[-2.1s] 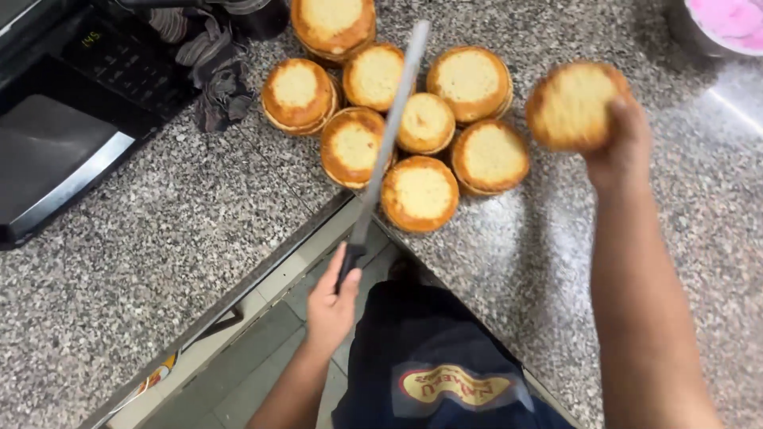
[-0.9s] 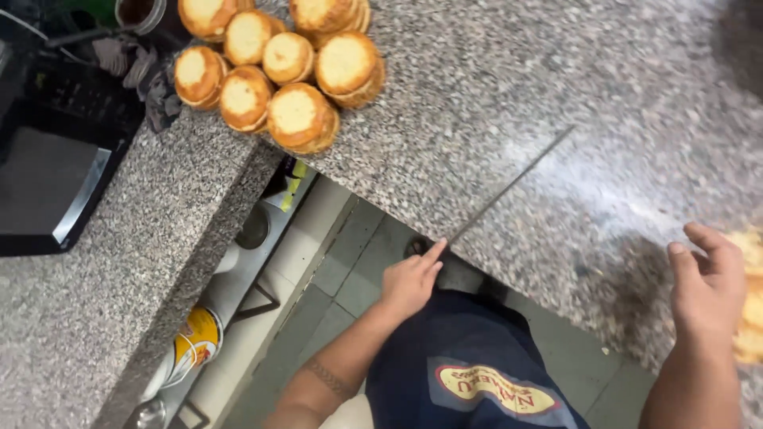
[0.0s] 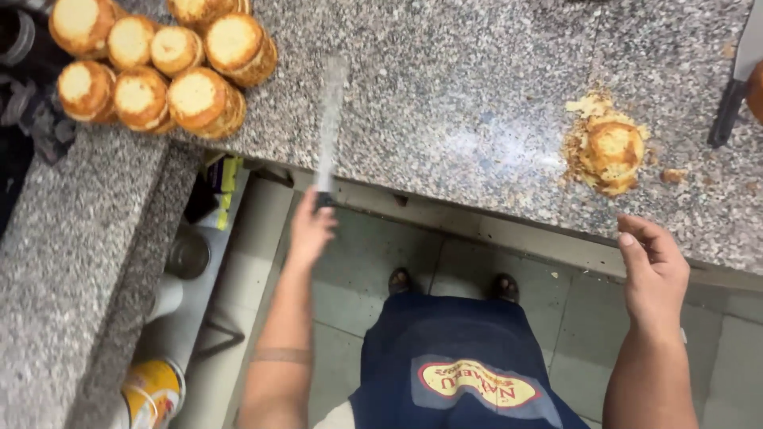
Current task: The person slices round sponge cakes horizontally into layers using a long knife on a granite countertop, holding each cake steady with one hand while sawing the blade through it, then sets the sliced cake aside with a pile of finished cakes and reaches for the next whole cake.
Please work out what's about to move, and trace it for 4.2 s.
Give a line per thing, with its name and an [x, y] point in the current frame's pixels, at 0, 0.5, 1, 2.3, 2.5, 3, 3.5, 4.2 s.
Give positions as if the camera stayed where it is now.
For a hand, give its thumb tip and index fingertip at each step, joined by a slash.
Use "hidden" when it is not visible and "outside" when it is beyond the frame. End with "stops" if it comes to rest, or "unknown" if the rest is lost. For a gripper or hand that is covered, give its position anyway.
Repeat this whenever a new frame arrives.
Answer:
long serrated knife with black handle: [329, 141] [514, 156] [532, 159] [423, 130] [435, 150] [413, 145] [388, 250] [528, 182]
left hand: [338, 209]/[327, 186] [485, 237]/[476, 207] [486, 236]/[478, 208] [404, 210]/[406, 179] [399, 239]/[405, 208] [401, 206]/[405, 217] [384, 301]/[390, 318] [494, 257]/[482, 233]
right hand: [624, 236]/[627, 220] [693, 242]/[688, 224] [694, 248]/[686, 233] [609, 247]/[601, 236] [601, 251]/[591, 239] [611, 261]/[603, 249] [594, 262]/[584, 249] [626, 263]/[614, 251]

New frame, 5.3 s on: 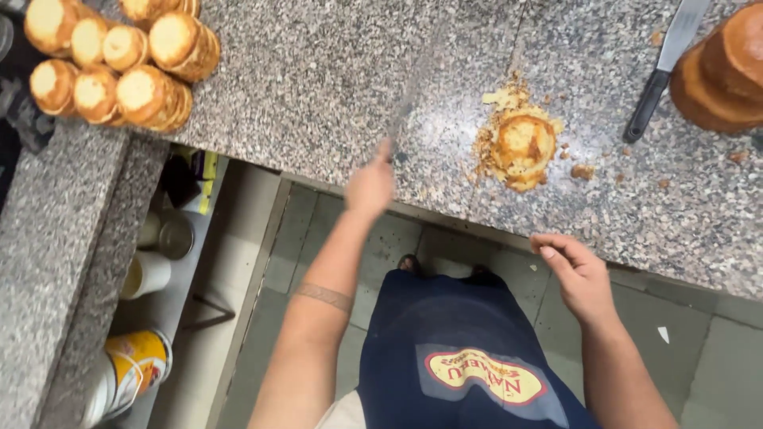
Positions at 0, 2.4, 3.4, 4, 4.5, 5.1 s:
long serrated knife with black handle: [407, 101] [301, 110] [267, 123] [242, 224] [325, 192] [316, 173]
round sponge cake with dark brown crust: [739, 54] hidden [323, 95] stops
left hand: [386, 168]/[386, 142] [301, 189]/[293, 161] [262, 183]/[270, 199] [219, 272]/[221, 286] [278, 228]/[270, 239] [272, 223]/[275, 224]

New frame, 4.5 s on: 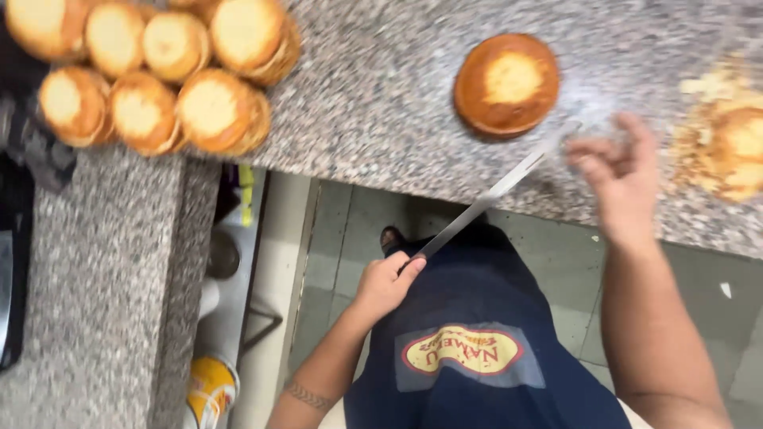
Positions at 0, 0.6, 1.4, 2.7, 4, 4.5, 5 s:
long serrated knife with black handle: [475, 211] [461, 188] [396, 168] [474, 159] [447, 194] [449, 199] [453, 206]
round sponge cake with dark brown crust: [505, 85] [505, 85] [505, 85] [545, 109] [546, 112] [542, 110] [539, 110]
left hand: [420, 262]/[404, 273] [418, 259]/[412, 256] [385, 263]/[378, 247] [433, 248]/[429, 214] [407, 245]/[415, 215] [401, 250]/[412, 221] [406, 253]/[418, 225]
right hand: [580, 157]/[614, 120] outside [519, 108]/[535, 86] [537, 153]/[560, 105] [521, 158]/[554, 111] stops

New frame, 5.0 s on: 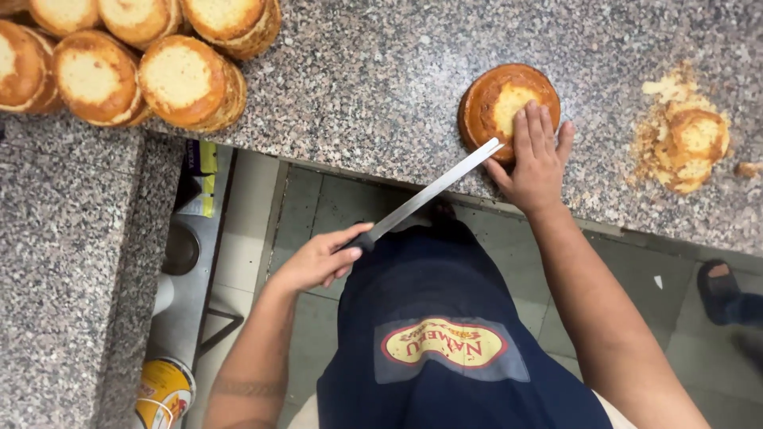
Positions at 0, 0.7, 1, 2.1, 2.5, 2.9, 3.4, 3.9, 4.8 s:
long serrated knife with black handle: [420, 200] [427, 191] [478, 187] [381, 202] [383, 151] [377, 143] [390, 142] [394, 146] [413, 126]
thin domed cake-top slice: hidden hidden [605, 96] [700, 137] stops
left hand: [369, 244]/[383, 217] [369, 250]/[379, 222] [406, 253]/[415, 224] [373, 235]/[366, 212] [354, 245]/[344, 226] [353, 245]/[342, 226] [359, 240]/[349, 221] [361, 236]/[354, 216] [374, 236]/[365, 208]
right hand: [488, 158]/[525, 113] [501, 165]/[542, 115] [653, 145]/[628, 114] [633, 136]/[661, 103] [563, 119]/[598, 77] [580, 129]/[612, 93] [585, 136]/[616, 103] [564, 150]/[583, 118] [633, 84]/[627, 74]

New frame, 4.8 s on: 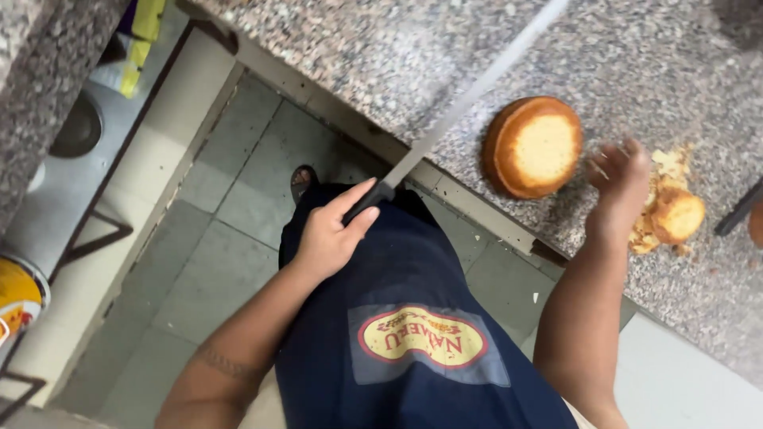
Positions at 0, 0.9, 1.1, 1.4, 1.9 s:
long serrated knife with black handle: [459, 110] [444, 159] [438, 160] [448, 154] [468, 150]
round sponge cake with dark brown crust: [534, 147] [543, 140] [544, 139] [540, 142] [558, 141]
left hand: [374, 211]/[371, 178] [368, 237]/[371, 207] [368, 228]/[373, 196] [381, 211]/[386, 181] [394, 202]/[403, 172]
right hand: [636, 147]/[625, 136] [562, 129]/[597, 92] [536, 130]/[570, 88] [534, 130]/[566, 93] [569, 113]/[608, 100]

